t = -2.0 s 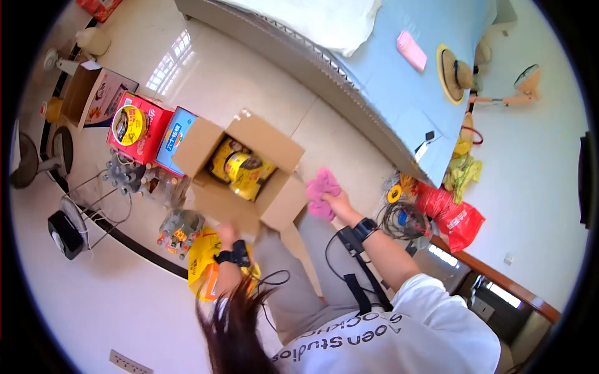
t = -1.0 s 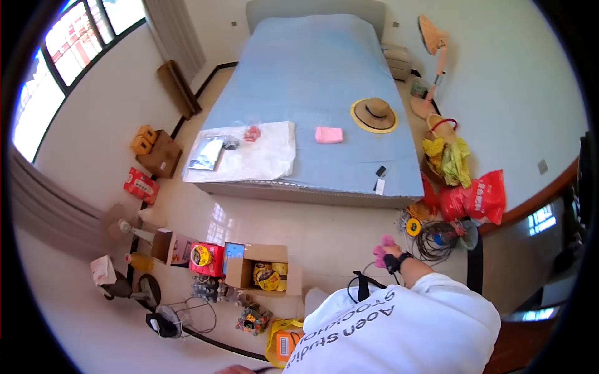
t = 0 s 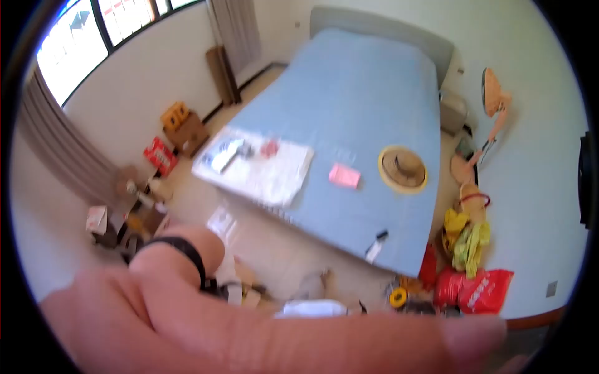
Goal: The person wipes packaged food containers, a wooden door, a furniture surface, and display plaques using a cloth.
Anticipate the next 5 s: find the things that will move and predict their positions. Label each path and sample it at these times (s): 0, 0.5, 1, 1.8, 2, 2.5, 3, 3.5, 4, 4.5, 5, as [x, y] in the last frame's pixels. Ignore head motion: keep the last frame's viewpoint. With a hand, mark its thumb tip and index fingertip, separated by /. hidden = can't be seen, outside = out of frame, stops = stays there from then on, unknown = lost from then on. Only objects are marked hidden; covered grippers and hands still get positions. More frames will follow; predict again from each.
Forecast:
pink cleaning cloth: [388, 317] [390, 285] [360, 336] outside outside outside hidden hidden hidden hidden hidden
right hand: [380, 297]/[381, 295] [382, 259]/[384, 258] [378, 308]/[381, 307] outside outside outside unknown

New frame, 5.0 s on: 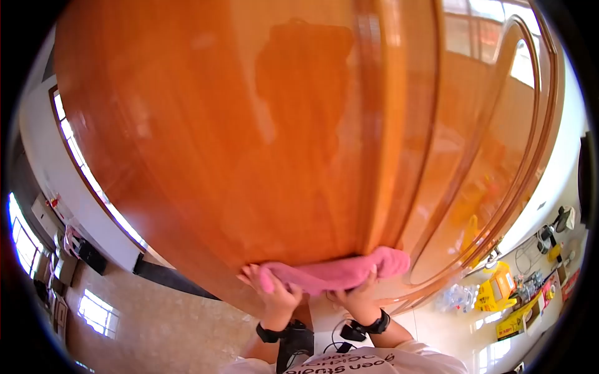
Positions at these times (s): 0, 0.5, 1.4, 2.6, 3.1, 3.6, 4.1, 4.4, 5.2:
pink cleaning cloth: [332, 274] [232, 285] [220, 254] [211, 268] [210, 279] [178, 235] [150, 212] [216, 264] [214, 279]
left hand: [291, 278]/[262, 263] [206, 300]/[181, 270] [176, 304]/[192, 262] [193, 279]/[183, 262] [192, 283]/[192, 278] [168, 262]/[164, 248] [143, 236]/[129, 215] [196, 277]/[193, 267] [200, 283]/[197, 272]
right hand: [330, 285]/[371, 267] [267, 278]/[289, 262] [232, 251]/[242, 232] [222, 285]/[221, 277] [223, 282]/[240, 275] [185, 239]/[188, 221] [168, 217]/[173, 194] [223, 271]/[227, 255] [217, 288]/[219, 273]

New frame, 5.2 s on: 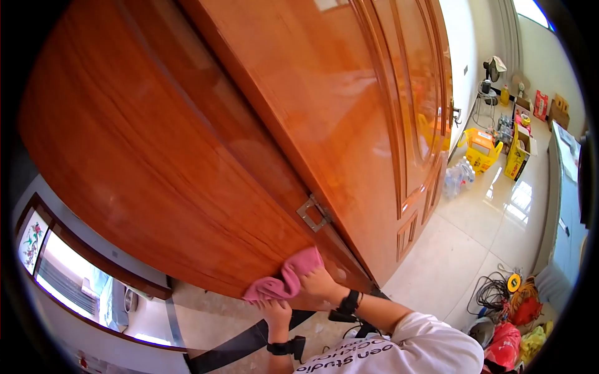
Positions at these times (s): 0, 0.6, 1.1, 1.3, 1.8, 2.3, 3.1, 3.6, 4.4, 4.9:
pink cleaning cloth: [285, 279] [223, 267] [192, 270] [166, 247] [238, 283] [240, 282] [264, 299] [284, 316] [321, 336] [331, 358]
left hand: [276, 297]/[266, 287] [215, 296]/[189, 283] [192, 293]/[188, 264] [177, 268]/[177, 243] [234, 295]/[227, 275] [236, 298]/[231, 281] [261, 309]/[254, 293] [260, 307]/[260, 297] [285, 319]/[286, 314] [286, 336]/[287, 335]
right hand: [295, 285]/[287, 267] [236, 276]/[236, 245] [199, 283]/[180, 265] [165, 268]/[143, 244] [243, 291]/[237, 277] [242, 284]/[244, 265] [275, 306]/[270, 290] [314, 320]/[312, 314] [363, 342]/[367, 339] [369, 369]/[375, 363]

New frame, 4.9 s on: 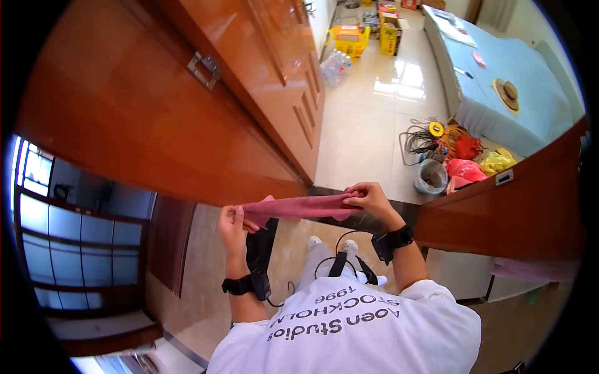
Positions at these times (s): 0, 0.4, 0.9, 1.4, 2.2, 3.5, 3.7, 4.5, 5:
pink cleaning cloth: [299, 208] [269, 240] [223, 243] [145, 202] [230, 209] [203, 183] [211, 185] [267, 239] [354, 289]
left hand: [238, 206]/[240, 210] [215, 239]/[218, 240] [175, 238]/[175, 236] [141, 217]/[131, 202] [226, 222]/[216, 205] [186, 216]/[165, 187] [202, 213]/[179, 189] [245, 236]/[248, 225] [330, 257]/[335, 256]
right hand: [346, 202]/[346, 194] [328, 230]/[323, 219] [279, 241]/[275, 240] [162, 192]/[163, 173] [224, 219]/[222, 210] [187, 204]/[195, 180] [192, 200]/[202, 175] [275, 247]/[275, 244] [381, 318]/[373, 315]

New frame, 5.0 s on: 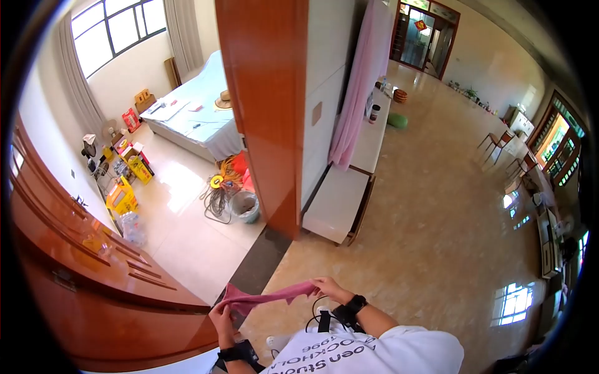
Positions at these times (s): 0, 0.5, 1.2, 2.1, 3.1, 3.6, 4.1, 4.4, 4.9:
pink cleaning cloth: [267, 297] [319, 228] [283, 62] [284, 87] [290, 113] [288, 96] [275, 24] [274, 44] [283, 76]
left hand: [227, 305]/[229, 302] [266, 228]/[268, 227] [276, 74]/[258, 61] [273, 108]/[258, 103] [291, 126]/[288, 110] [280, 105]/[267, 91] [260, 25]/[251, 10] [248, 56]/[234, 44] [261, 103]/[252, 94]
right hand: [311, 280]/[308, 287] [370, 214]/[365, 214] [292, 66]/[306, 51] [289, 83]/[285, 72] [293, 121]/[294, 109] [295, 97]/[308, 78] [281, 12]/outside [271, 46]/[270, 35] [277, 75]/[276, 61]

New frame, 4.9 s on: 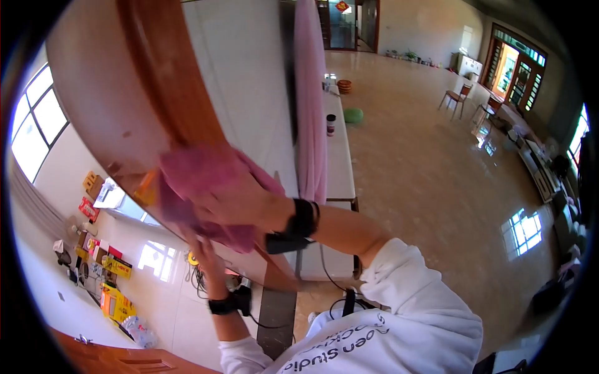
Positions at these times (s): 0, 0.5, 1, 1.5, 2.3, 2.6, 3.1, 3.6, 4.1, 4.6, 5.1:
pink cleaning cloth: [211, 187] [258, 239] [251, 213] [359, 260] [393, 267] [390, 240] [364, 214] [399, 196] [378, 214] [349, 211] [353, 183]
left hand: [201, 236]/[183, 222] [263, 260]/[240, 252] [253, 234]/[225, 226] [355, 270]/[350, 256] [361, 279]/[360, 274] [352, 256]/[354, 252] [340, 259]/[338, 255] [382, 223]/[382, 220] [373, 251]/[370, 248] [367, 254]/[362, 252] [359, 217]/[356, 213]
right hand: [201, 208]/[188, 187] [257, 252]/[261, 223] [242, 236]/[239, 210] [367, 266]/[362, 257] [425, 247]/[420, 251] [419, 225]/[415, 229] [385, 196]/[381, 201] [403, 176]/[401, 180] [384, 185]/[383, 191] [353, 183]/[353, 188] [348, 156]/[349, 162]

